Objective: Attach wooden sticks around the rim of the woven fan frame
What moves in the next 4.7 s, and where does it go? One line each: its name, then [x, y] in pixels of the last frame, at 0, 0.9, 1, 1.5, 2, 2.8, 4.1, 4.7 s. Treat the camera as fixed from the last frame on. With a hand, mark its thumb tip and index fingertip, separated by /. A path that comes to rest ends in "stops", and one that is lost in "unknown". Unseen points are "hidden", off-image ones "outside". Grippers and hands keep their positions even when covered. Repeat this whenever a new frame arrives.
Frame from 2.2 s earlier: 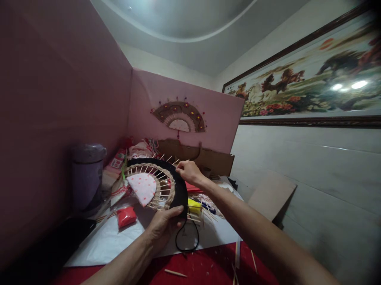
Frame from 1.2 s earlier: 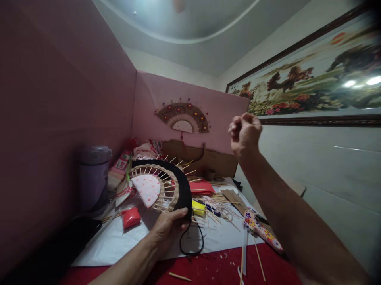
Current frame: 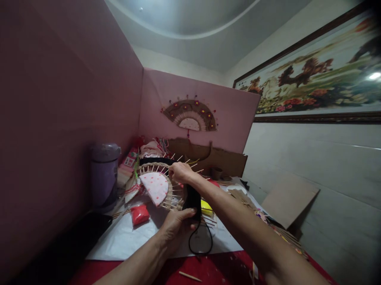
right hand: [174, 177]/[170, 178] [185, 144]/[188, 146] [180, 154]/[184, 156] [217, 165]/[218, 167] [305, 180]/[301, 183] [243, 190]/[240, 185] [202, 228]/[194, 225] [208, 212]/[207, 219]

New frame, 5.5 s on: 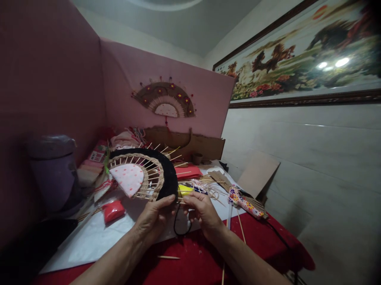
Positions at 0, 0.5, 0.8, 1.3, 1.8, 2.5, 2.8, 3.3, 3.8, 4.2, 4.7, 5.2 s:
right hand: [185, 197]/[183, 203] [186, 193]/[184, 201] [186, 194]/[184, 202] [192, 188]/[190, 196] [192, 189]/[190, 197] [217, 181]/[218, 188] [232, 180]/[235, 186] [195, 197]/[195, 205] [189, 192]/[192, 201] [189, 192]/[192, 202] [187, 196]/[185, 188] [199, 191]/[200, 192]

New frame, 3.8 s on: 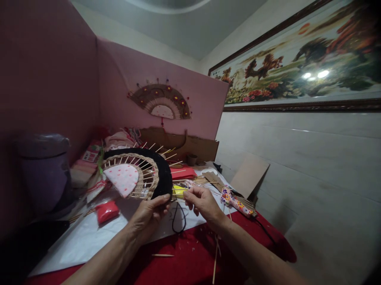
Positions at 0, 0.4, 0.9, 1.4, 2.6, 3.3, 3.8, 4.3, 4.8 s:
floral hot glue gun: [235, 202] [235, 202] [235, 202] [235, 202] [235, 202] [231, 197] [231, 198] [248, 184] [222, 194]
right hand: [183, 192]/[187, 200] [184, 192]/[186, 201] [182, 196]/[180, 188] [194, 190]/[195, 191] [208, 189]/[210, 191] [231, 203]/[232, 194] [233, 203]/[231, 195] [246, 188]/[246, 185] [224, 205]/[224, 221]

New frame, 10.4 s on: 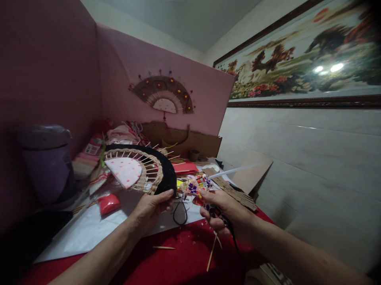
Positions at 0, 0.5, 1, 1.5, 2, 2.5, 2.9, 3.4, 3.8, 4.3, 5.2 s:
floral hot glue gun: [198, 191] [199, 192] [198, 194] [198, 196] [197, 199] [197, 200] [197, 197] [197, 194] stops
right hand: [200, 188]/[204, 203] [200, 189]/[204, 205] [199, 193]/[202, 209] [198, 195]/[199, 215] [198, 200]/[197, 219] [200, 200]/[196, 217] [199, 197]/[196, 215] [196, 194]/[198, 211] [201, 193]/[201, 206] [201, 191]/[202, 205] [195, 192]/[198, 205]

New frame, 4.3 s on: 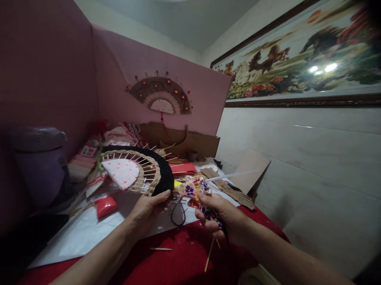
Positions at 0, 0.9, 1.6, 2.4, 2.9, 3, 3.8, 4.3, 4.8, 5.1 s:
floral hot glue gun: [195, 193] [195, 194] [195, 194] [228, 175] [228, 186] [225, 186] [229, 193] stops
long wooden stick: hidden hidden hidden hidden hidden hidden hidden [205, 171] [203, 184] [203, 185]
right hand: [198, 191]/[199, 205] [192, 193]/[195, 205] [194, 194]/[196, 207] [229, 173]/[227, 185] [228, 186]/[228, 184] [226, 188]/[227, 183] [200, 192]/[196, 188] [192, 179]/[192, 179] [190, 192]/[187, 192] [189, 192]/[186, 191]

